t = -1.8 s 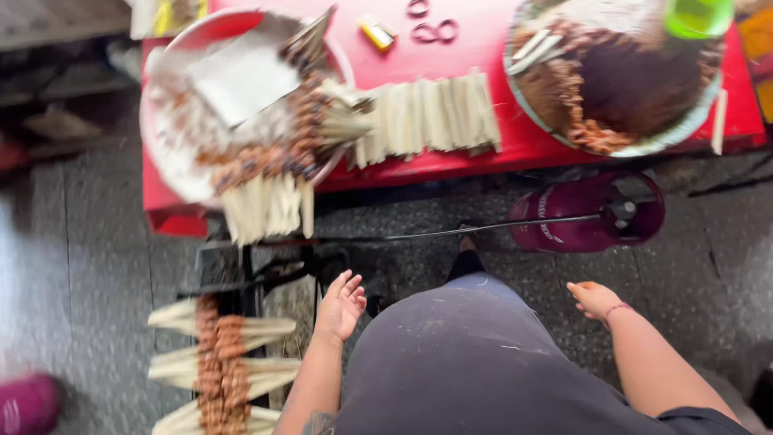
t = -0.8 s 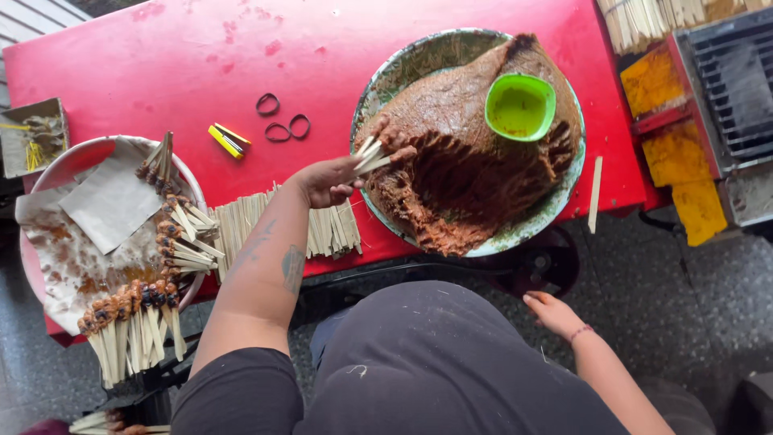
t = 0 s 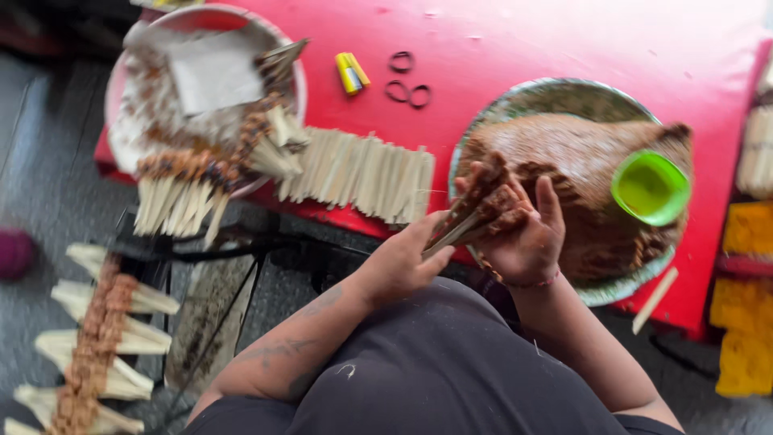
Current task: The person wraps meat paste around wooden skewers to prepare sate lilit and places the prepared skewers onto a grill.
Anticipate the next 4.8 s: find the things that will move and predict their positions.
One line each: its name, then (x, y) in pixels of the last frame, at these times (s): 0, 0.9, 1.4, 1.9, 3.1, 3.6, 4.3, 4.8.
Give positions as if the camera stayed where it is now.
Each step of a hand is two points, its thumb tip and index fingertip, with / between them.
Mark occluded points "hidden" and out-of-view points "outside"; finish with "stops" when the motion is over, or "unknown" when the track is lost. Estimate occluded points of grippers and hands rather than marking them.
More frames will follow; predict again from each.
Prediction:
bunch of raw sate skewers: (476, 208) (74, 318) (43, 338) (103, 287) (146, 267) (146, 267) (146, 267) hidden
pair of raw sate skewers: hidden hidden (70, 371) (209, 304) (294, 299) (302, 306) (461, 318) (517, 195)
left hand: (455, 259)/(455, 218) (131, 344)/(151, 320) (120, 357)/(139, 344) (148, 295)/(163, 291) outside unknown
right hand: (545, 190)/(499, 169) (119, 282)/(110, 268) (58, 316)/(62, 297) (204, 263)/(213, 257) (298, 273)/(305, 269) (317, 279)/(320, 275) (551, 309)/(528, 282) (606, 264)/(590, 249)

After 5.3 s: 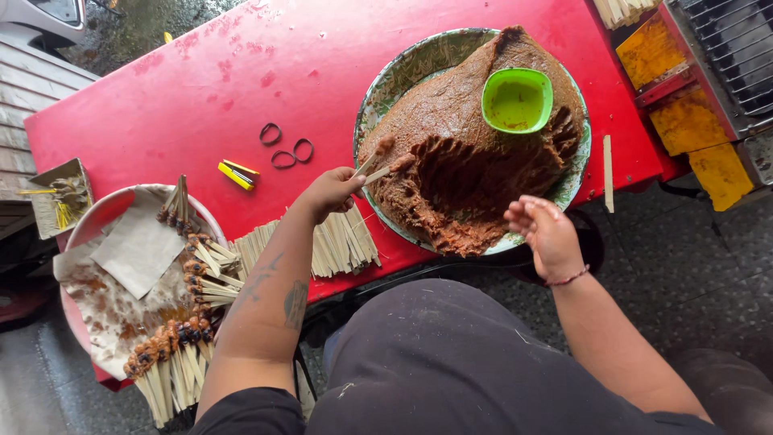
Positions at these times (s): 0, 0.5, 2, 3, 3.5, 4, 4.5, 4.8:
pair of raw sate skewers: (382, 164) (387, 168) (367, 172) stops
wooden sate skewer: hidden hidden hidden hidden hidden hidden (288, 190) (372, 214)
left hand: (366, 183)/(366, 189) (361, 184)/(364, 186) (325, 253)/(304, 247) unknown
right hand: (529, 212)/(523, 206) (507, 134)/(532, 112) (427, 209)/(433, 198) (506, 159)/(498, 179) (484, 176)/(473, 175) (493, 187)/(489, 179) (439, 185)/(442, 168) (391, 148)/(386, 177)

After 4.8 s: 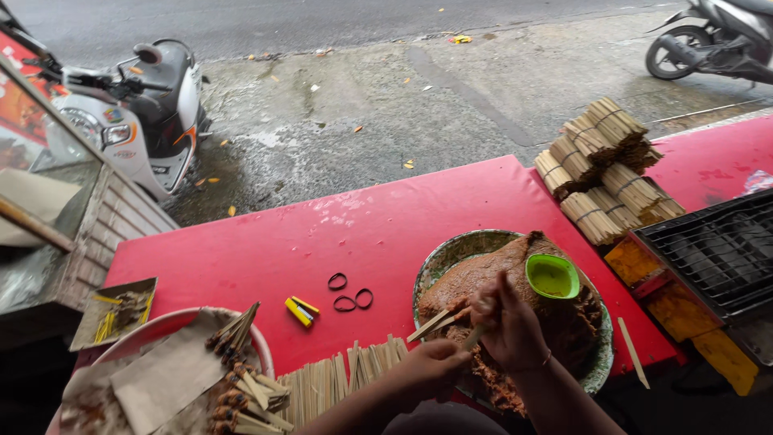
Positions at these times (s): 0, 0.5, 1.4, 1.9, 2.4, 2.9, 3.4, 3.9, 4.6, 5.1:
wooden sate skewer: (476, 335) (494, 347) (485, 323) (456, 316) (447, 320) stops
wooden sate skewer: hidden hidden hidden hidden hidden hidden (338, 366) (361, 344) (479, 355) (476, 361)
left hand: (471, 362)/(462, 378) (491, 371)/(490, 388) (466, 353)/(468, 351) (426, 325)/(431, 313) (369, 341)/(372, 345) (347, 388)/(340, 385) (339, 392)/(335, 396) (364, 355)/(373, 358) (464, 387)/(473, 388) (479, 364)/(460, 386)
right hand: (504, 280)/(497, 301) (540, 287)/(525, 324) (546, 318)/(509, 327) (539, 382)/(548, 383) (539, 363)/(537, 362) (548, 359)/(549, 368) (544, 344)/(544, 340) (535, 335)/(521, 339) (541, 294)/(531, 334) (542, 298)/(528, 337)

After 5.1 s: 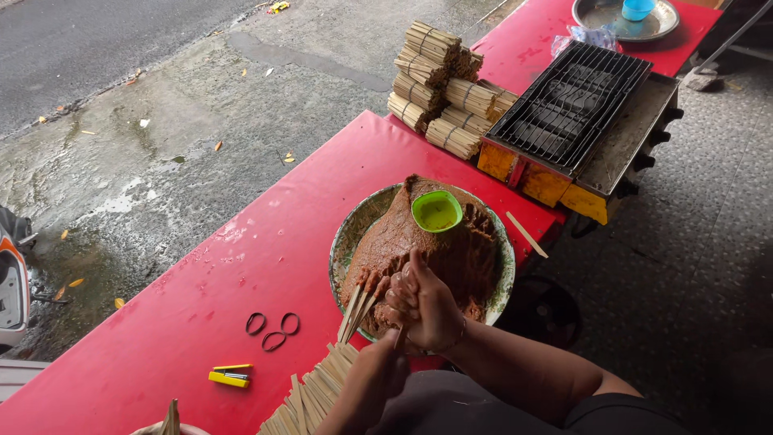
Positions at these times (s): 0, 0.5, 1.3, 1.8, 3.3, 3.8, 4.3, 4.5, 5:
wooden sate skewer: (401, 334) (412, 313) (371, 304) (368, 310) hidden hidden hidden hidden hidden
wooden sate skewer: hidden hidden hidden hidden (377, 306) (398, 312) (419, 317) (415, 312) (415, 295)
left hand: (398, 342)/(390, 373) (400, 333)/(405, 356) (364, 330)/(355, 312) (334, 420)/(299, 421) (381, 329)/(407, 342) unknown
right hand: (414, 256)/(419, 298) (423, 258)/(414, 281) (458, 329)/(475, 319) (458, 318)/(460, 318) (412, 247)/(410, 268) (397, 185)/(397, 215) (425, 248)/(423, 278) (425, 251)/(419, 280) (433, 244)/(390, 264)

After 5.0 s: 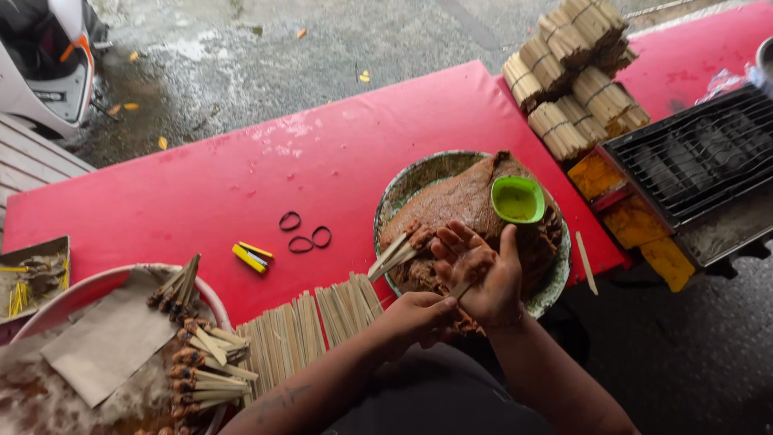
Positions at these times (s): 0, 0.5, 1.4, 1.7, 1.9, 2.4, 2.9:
wooden sate skewer: (470, 275) (427, 253) (407, 259) stops
wooden sate skewer: hidden hidden hidden hidden (296, 315) (340, 269) (455, 293)
left hand: (457, 300)/(453, 319) (416, 285)/(420, 272) (327, 324)/(304, 320) (314, 339)/(300, 325) (307, 339)/(300, 325) (339, 293)/(343, 286) (449, 306)/(457, 326)
right hand: (515, 235)/(460, 233) (475, 291)/(493, 292) (485, 310)/(486, 308) (504, 280)/(510, 290) (514, 271)/(511, 282) (488, 259)/(478, 257) (510, 230)/(487, 264)

